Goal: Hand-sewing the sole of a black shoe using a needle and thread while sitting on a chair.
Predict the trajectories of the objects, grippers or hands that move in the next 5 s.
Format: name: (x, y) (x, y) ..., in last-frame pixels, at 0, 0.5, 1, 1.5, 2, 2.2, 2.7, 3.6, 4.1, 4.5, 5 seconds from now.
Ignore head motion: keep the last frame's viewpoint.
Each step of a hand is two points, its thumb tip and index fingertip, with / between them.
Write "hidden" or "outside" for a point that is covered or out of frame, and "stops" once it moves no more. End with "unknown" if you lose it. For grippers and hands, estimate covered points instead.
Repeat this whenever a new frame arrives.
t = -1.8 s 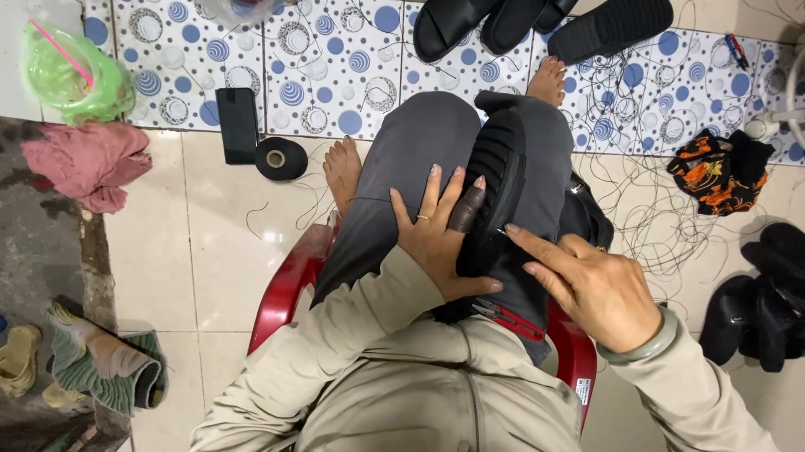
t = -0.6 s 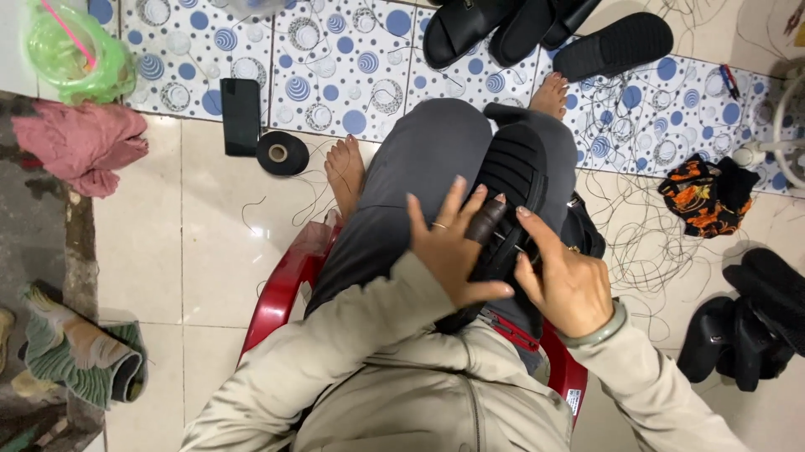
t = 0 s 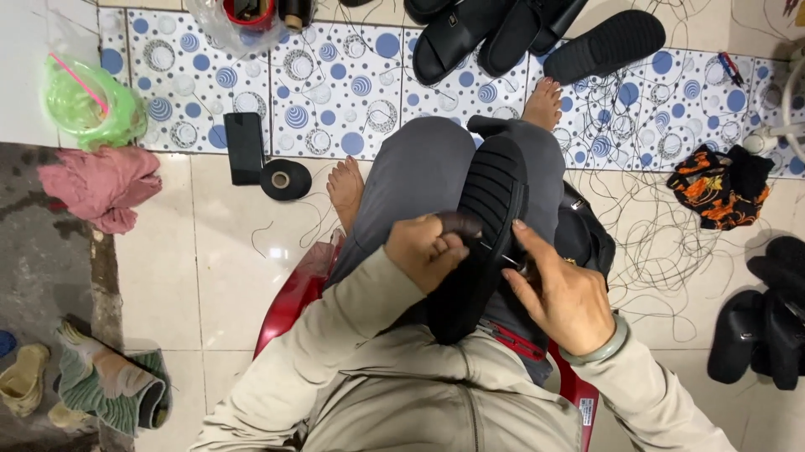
black slide sandal with ribbed sole: (484, 232) (488, 219) (492, 222) (494, 245) (475, 233) (476, 232) (471, 242) (472, 239) (473, 251) (480, 255) (481, 254)
wooden-handled sewing awl: (533, 272) (589, 325) (548, 272) (566, 326) (517, 317) (517, 323) (586, 354) (523, 301) (521, 309) (515, 304) (507, 298)
black sewing thread: (380, 229) (390, 233) (388, 248) (389, 252) (390, 256) (387, 257) hidden hidden hidden (364, 233) (364, 247)
left hand: (469, 249)/(471, 232) (495, 275)/(493, 229) (506, 292)/(468, 229) (505, 318)/(473, 265) (484, 303)/(449, 245) (483, 307)/(447, 248) (465, 333)/(451, 247) (411, 79)/(443, 84) (463, 307)/(470, 226) (477, 315)/(485, 232) (485, 318)/(494, 238)
right hand: (508, 276)/(515, 226) (587, 338)/(570, 311) (514, 283)/(521, 261) (529, 324)/(528, 317) (482, 308)/(491, 305) (480, 322)/(481, 327) (557, 369)/(544, 342) (495, 287)/(515, 305) (511, 316)/(497, 287) (516, 312)/(506, 272) (499, 294)/(503, 262)

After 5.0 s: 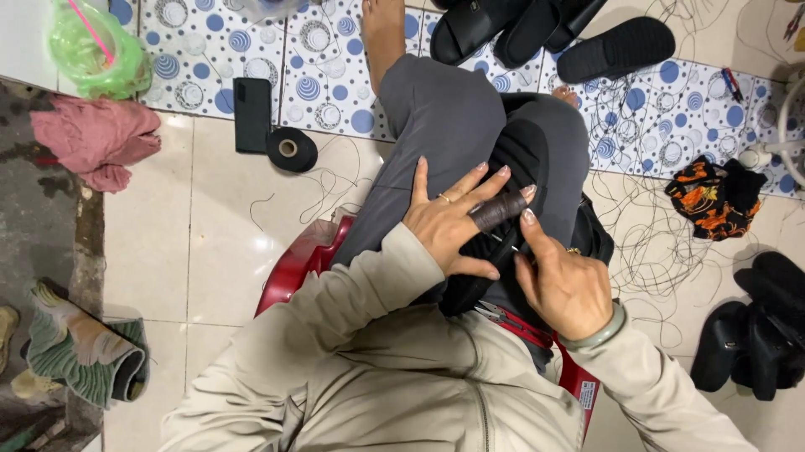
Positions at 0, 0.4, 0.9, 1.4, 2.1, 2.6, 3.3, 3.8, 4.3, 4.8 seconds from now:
black slide sandal with ribbed sole: (501, 220) (503, 210) (497, 211) (494, 211) (500, 211) (500, 211) (503, 215) (506, 209) (502, 202) (511, 206)
wooden-handled sewing awl: (531, 257) (543, 270) (552, 274) (566, 262) (742, 335) (710, 283) (552, 262) (541, 253) (547, 252) (570, 266)
black sewing thread: (388, 196) (387, 207) (386, 220) (465, 248) (629, 304) (624, 282) hidden hidden hidden hidden
left hand: (503, 281)/(521, 196) (491, 339)/(499, 329) (481, 251)/(488, 200) (475, 294)/(467, 234) (513, 154)/(472, 181) (407, 81)/(402, 113) (502, 271)/(517, 182) (501, 267)/(523, 183) (498, 315)/(502, 296) (482, 359)/(480, 353)
right hand: (520, 256)/(531, 218) (524, 273)/(535, 226) (554, 288)/(530, 229) (534, 265)/(546, 257) (723, 347)/(721, 352) (694, 280)/(721, 259) (549, 275)/(532, 236) (524, 262)/(526, 244) (525, 260)/(545, 213) (509, 355)/(496, 288)

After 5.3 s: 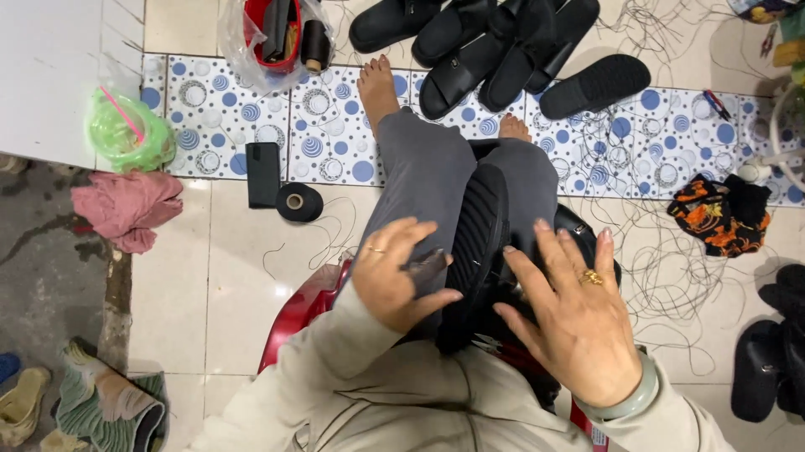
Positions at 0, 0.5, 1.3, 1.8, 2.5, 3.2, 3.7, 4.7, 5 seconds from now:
wooden-handled sewing awl: (535, 296) (524, 288) (528, 287) (569, 351) (542, 314) (689, 304) (537, 286) (550, 294) (536, 281)
black sewing thread: hidden hidden hidden hidden (377, 260) (594, 285) (378, 222) (377, 220) hidden
left hand: (462, 295)/(447, 264) (453, 290)/(456, 280) (461, 274)/(469, 231) (450, 262)/(458, 250) (456, 327)/(450, 328) (402, 123)/(418, 146) (483, 300)/(489, 209) (485, 295)/(499, 209) (476, 291)/(501, 207)
right hand: (500, 304)/(510, 253) (507, 289)/(515, 237) (512, 288)/(511, 246) (557, 350)/(574, 362) (505, 314)/(512, 320) (676, 298)/(694, 283) (528, 299)/(509, 263) (551, 295)/(510, 258) (518, 282)/(509, 235)

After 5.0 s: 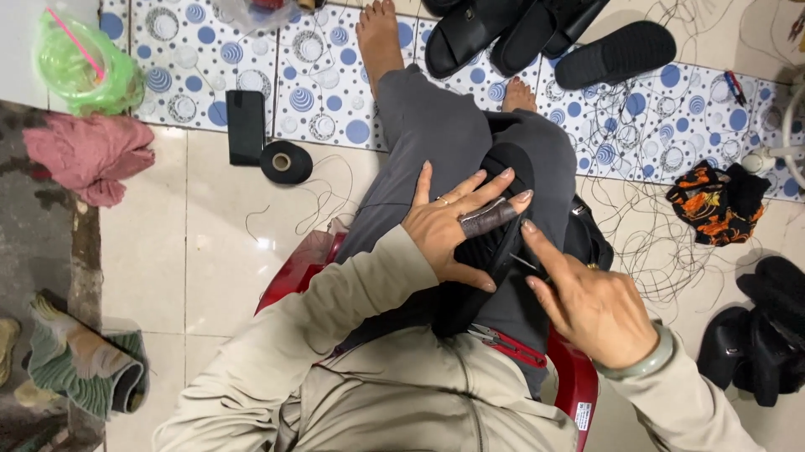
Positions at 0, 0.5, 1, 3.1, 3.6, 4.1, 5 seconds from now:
wooden-handled sewing awl: (548, 276) (548, 290) (534, 284) (676, 367) (622, 295) (557, 276) (553, 268)
black sewing thread: hidden hidden hidden hidden (412, 227) (379, 221) hidden
left hand: (492, 293)/(525, 199) (439, 250)/(441, 225) (462, 268)/(477, 222) (454, 34)/(482, 46) (365, 164)/(353, 130) (506, 286)/(516, 185) (478, 259)/(477, 223)
right hand: (533, 280)/(530, 230) (629, 274)/(614, 269) (520, 282)/(517, 233) (641, 360)/(642, 366) (621, 314)/(618, 266) (553, 291)/(537, 247) (533, 277)/(538, 259)

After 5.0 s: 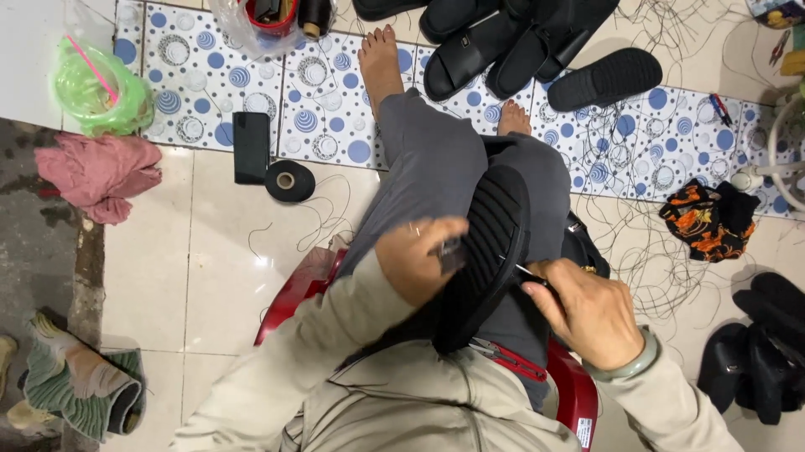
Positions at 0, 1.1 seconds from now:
wooden-handled sewing awl: (547, 282) (583, 296)
left hand: (475, 274)/(473, 240) (518, 293)/(511, 219)
right hand: (528, 291)/(533, 274) (577, 303)/(551, 239)

